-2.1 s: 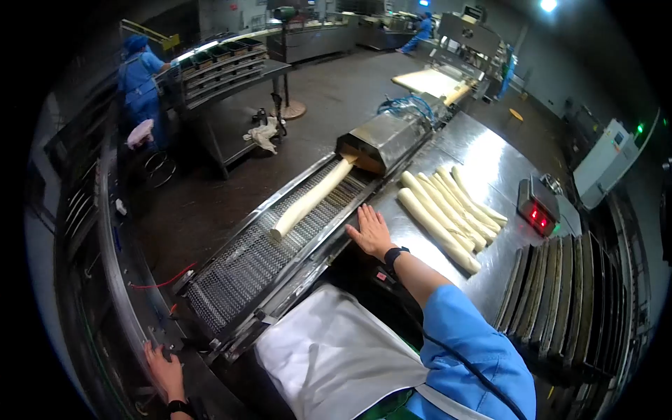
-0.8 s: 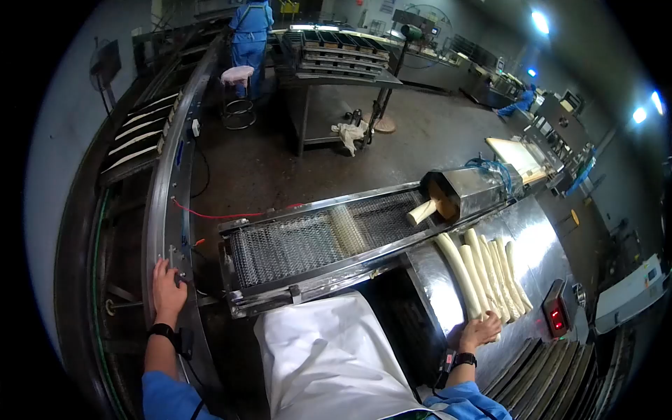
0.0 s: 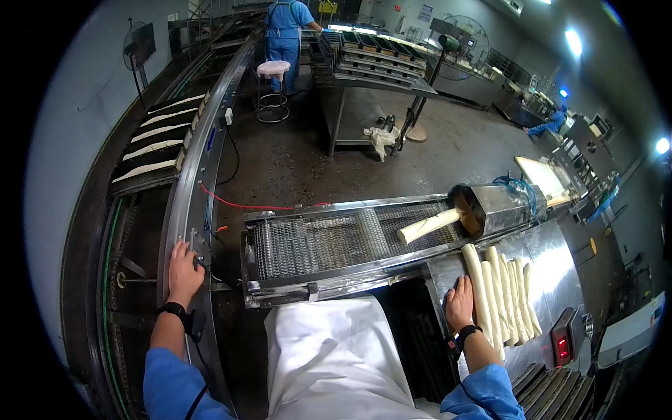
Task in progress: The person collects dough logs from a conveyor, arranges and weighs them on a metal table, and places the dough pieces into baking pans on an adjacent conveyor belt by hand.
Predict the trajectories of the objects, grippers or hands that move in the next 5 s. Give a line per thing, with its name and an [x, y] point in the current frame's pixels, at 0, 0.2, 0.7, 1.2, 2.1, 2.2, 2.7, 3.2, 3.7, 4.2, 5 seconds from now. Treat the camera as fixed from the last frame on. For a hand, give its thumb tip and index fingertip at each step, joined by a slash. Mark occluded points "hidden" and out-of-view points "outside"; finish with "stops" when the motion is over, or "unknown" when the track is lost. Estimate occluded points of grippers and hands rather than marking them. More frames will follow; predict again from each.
long dough log: [429, 226] [429, 226] [405, 228] [395, 232] [469, 295] [470, 297] [472, 293] [472, 283] [478, 292] stops
long dough log: hidden hidden hidden [445, 223] [445, 223] [445, 223] [445, 223] [445, 223] [445, 223] [419, 244] [348, 263]
left hand: [197, 267]/[195, 257] [196, 268]/[194, 257] [197, 266]/[195, 256] [197, 266]/[194, 256] [196, 267]/[194, 257] [196, 267]/[194, 257] [196, 268]/[194, 258] [195, 267]/[194, 257] [209, 259]/[207, 249] [340, 247]/[334, 232] [292, 279]/[283, 261]
right hand: [453, 291]/[462, 277] [446, 285]/[460, 273] [399, 251]/[401, 228] [375, 254]/[375, 238] [476, 340]/[508, 338] [480, 338]/[510, 340] [474, 333]/[501, 325] [471, 301]/[497, 285] [484, 301]/[507, 288] [474, 338]/[498, 311] [471, 338]/[486, 323]

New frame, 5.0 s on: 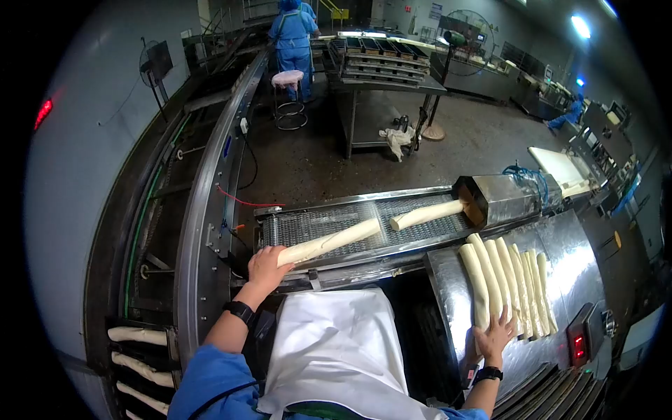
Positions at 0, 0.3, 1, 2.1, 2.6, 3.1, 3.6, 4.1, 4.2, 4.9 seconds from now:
long dough log: [327, 243] [313, 247] [469, 272] [466, 287] stops
long dough log: [427, 214] [427, 214] [427, 214] [349, 229] [321, 235] [313, 259] [170, 141] [144, 208] stops
long dough log: hidden hidden [427, 212] [427, 212] [427, 212] [427, 212] [427, 212] [348, 222] [352, 222] [255, 231]
left hand: [292, 266]/[284, 249] [304, 285]/[298, 275] [415, 238]/[415, 227] [312, 259]/[307, 243] [284, 263]/[279, 247] [311, 270]/[316, 270] [173, 130]/[179, 129] [316, 235]/[311, 218] [327, 239]/[323, 225] [261, 229]/[267, 231]
right hand: [473, 332]/[490, 317] [466, 328]/[484, 306] [470, 319]/[489, 306] [464, 329]/[491, 303] [461, 336]/[479, 312] [459, 333]/[477, 306] stops

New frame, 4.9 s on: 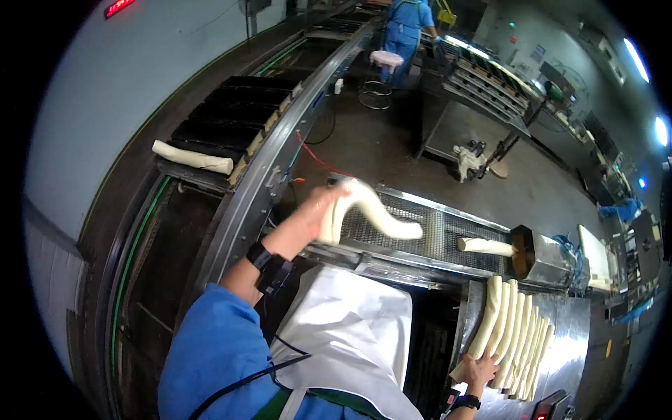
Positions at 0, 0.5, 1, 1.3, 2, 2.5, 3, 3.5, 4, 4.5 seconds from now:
long dough log: [510, 321] [505, 320] [378, 132] [191, 117] [187, 161] [178, 187] [165, 217] [149, 250] [149, 250] hidden
long dough log: [501, 323] [497, 320] [374, 150] [158, 140] [157, 200] [157, 200] [157, 200] [162, 300] hidden hidden
long dough log: [488, 325] [483, 322] [379, 178] [191, 138] [160, 227] [139, 254] [139, 254] [139, 254] hidden hidden
long dough log: [193, 159] [171, 183] [157, 218] [144, 241] [119, 287] [119, 287] hidden hidden hidden hidden
long dough log: [364, 202] [178, 160] [128, 259] [128, 259] [128, 259] [128, 259] hidden hidden hidden hidden
long dough log: [486, 247] [486, 247] [486, 247] [486, 247] [403, 234] [495, 324] [509, 327] stops
long dough log: hidden hidden hidden hidden [486, 246] [486, 246] [486, 246] [466, 239] [493, 293] [497, 344]
left hand: [349, 197]/[349, 200] [207, 160]/[202, 165] [168, 202]/[163, 206] [155, 226]/[154, 228] [174, 218]/[165, 203] [183, 168]/[172, 172] [160, 210]/[154, 208] [144, 283]/[143, 283] [237, 219]/[235, 199] [259, 220]/[262, 206]
right hand: [464, 360]/[487, 346] [468, 344]/[477, 338] [462, 104]/[445, 111] [258, 70]/[257, 63] [382, 240]/[390, 226] [501, 356]/[502, 352] [455, 280]/[464, 272] [421, 239]/[423, 229] [500, 332]/[506, 332] [482, 380]/[498, 393]

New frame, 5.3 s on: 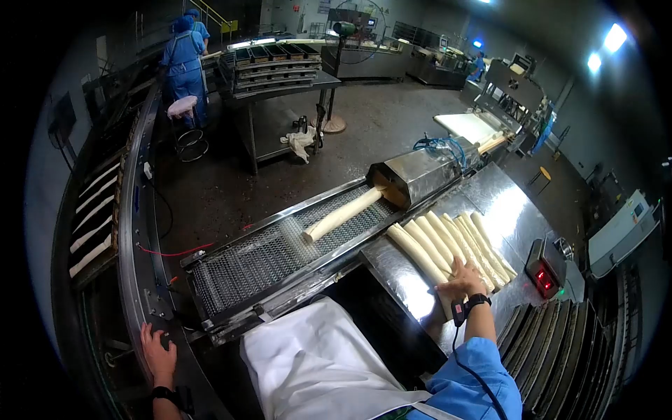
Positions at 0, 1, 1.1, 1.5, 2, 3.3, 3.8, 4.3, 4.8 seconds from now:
long dough log: [342, 214] [342, 214] [342, 214] [284, 240] [271, 270] [71, 249] [94, 311] stops
long dough log: hidden [368, 206] [368, 206] [368, 206] [368, 206] [368, 206] [280, 252] [269, 287] [76, 344]
left hand: [168, 345]/[160, 335] [167, 339]/[158, 329] [170, 330]/[159, 320] [251, 274]/[241, 259] [263, 293]/[255, 273] [83, 227]/[88, 227] [268, 265]/[260, 250] [262, 295]/[252, 283] [84, 325]/[85, 314]
right hand: [437, 292]/[456, 256] [430, 296]/[452, 270] [430, 300]/[451, 272] [433, 307]/[449, 276] [431, 313]/[437, 282] [433, 307]/[440, 278] [429, 309]/[438, 279] [429, 307]/[435, 281] [426, 302]/[432, 283]

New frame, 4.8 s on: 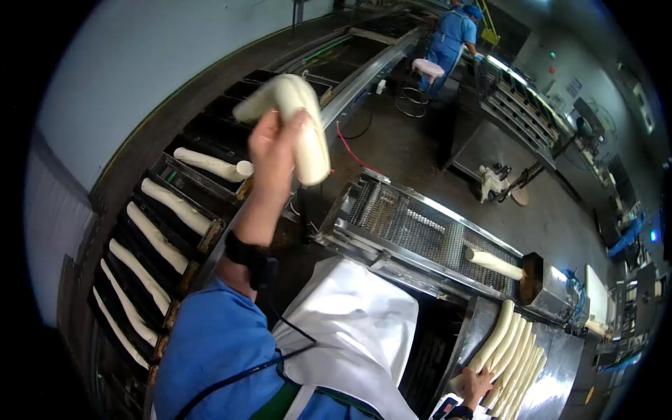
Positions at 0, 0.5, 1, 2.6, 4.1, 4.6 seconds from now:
long dough log: [503, 344] [461, 246] [239, 142] [239, 142] hidden hidden
long dough log: [494, 338] [457, 269] [214, 162] [214, 162] hidden hidden
long dough log: [213, 165] [197, 187] [177, 217] [131, 300] hidden hidden
long dough log: [293, 110] [212, 160] [212, 160] [212, 160] hidden hidden
long dough log: [510, 349] [469, 232] [237, 123] [201, 190] hidden hidden
long dough log: [495, 264] [495, 264] [495, 264] [506, 344] [510, 349] [510, 349]
long dough log: hidden hidden hidden [491, 262] [495, 355] [496, 344]
left hand: [299, 113]/[302, 110] [203, 175]/[200, 177] [185, 208]/[173, 208] [199, 180]/[195, 176] [297, 188]/[303, 172] [297, 187]/[302, 173]
right hand: [467, 371]/[482, 365] [523, 246]/[510, 237] [356, 144]/[356, 129] [485, 368]/[491, 367] [476, 389]/[486, 394] [486, 364]/[513, 367]

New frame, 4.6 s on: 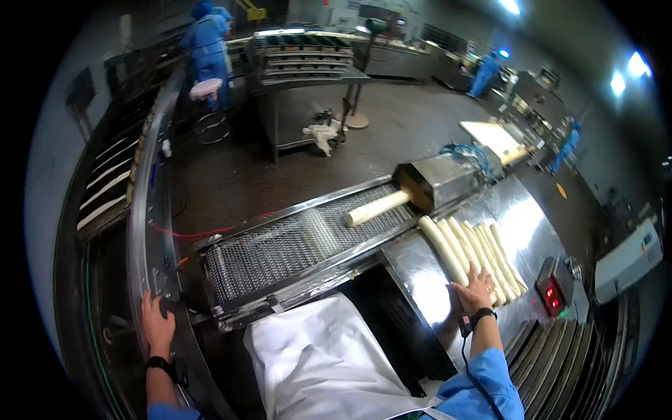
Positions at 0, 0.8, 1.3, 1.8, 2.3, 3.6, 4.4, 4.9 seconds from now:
long dough log: [456, 250] [456, 250] [456, 250] [456, 250] [456, 250] [456, 250] [123, 204] [70, 314]
long dough log: [445, 252] [445, 252] [445, 252] [445, 252] [445, 252] [445, 252] [157, 220] [82, 336]
long dough log: [467, 248] [467, 248] [467, 248] [467, 248] [467, 248] [467, 248] [128, 159] [63, 291]
long dough log: [378, 208] [378, 208] [378, 208] [378, 208] [290, 265] [81, 239] [87, 334] [87, 334]
long dough log: hidden hidden hidden [395, 206] [395, 206] [395, 206] [395, 206] [309, 226]
left hand: [165, 315]/[158, 300] [164, 316]/[157, 301] [165, 315]/[156, 300] [209, 281]/[196, 268] [276, 275]/[267, 259] [84, 214]/[95, 210] [112, 344]/[105, 334] [126, 377]/[118, 365]
right hand: [450, 287]/[475, 264] [448, 286]/[471, 264] [450, 292]/[471, 266] [453, 304]/[474, 275] [453, 303]/[472, 273] [447, 315]/[454, 289] [207, 35]/[188, 68] [228, 280]/[216, 262]

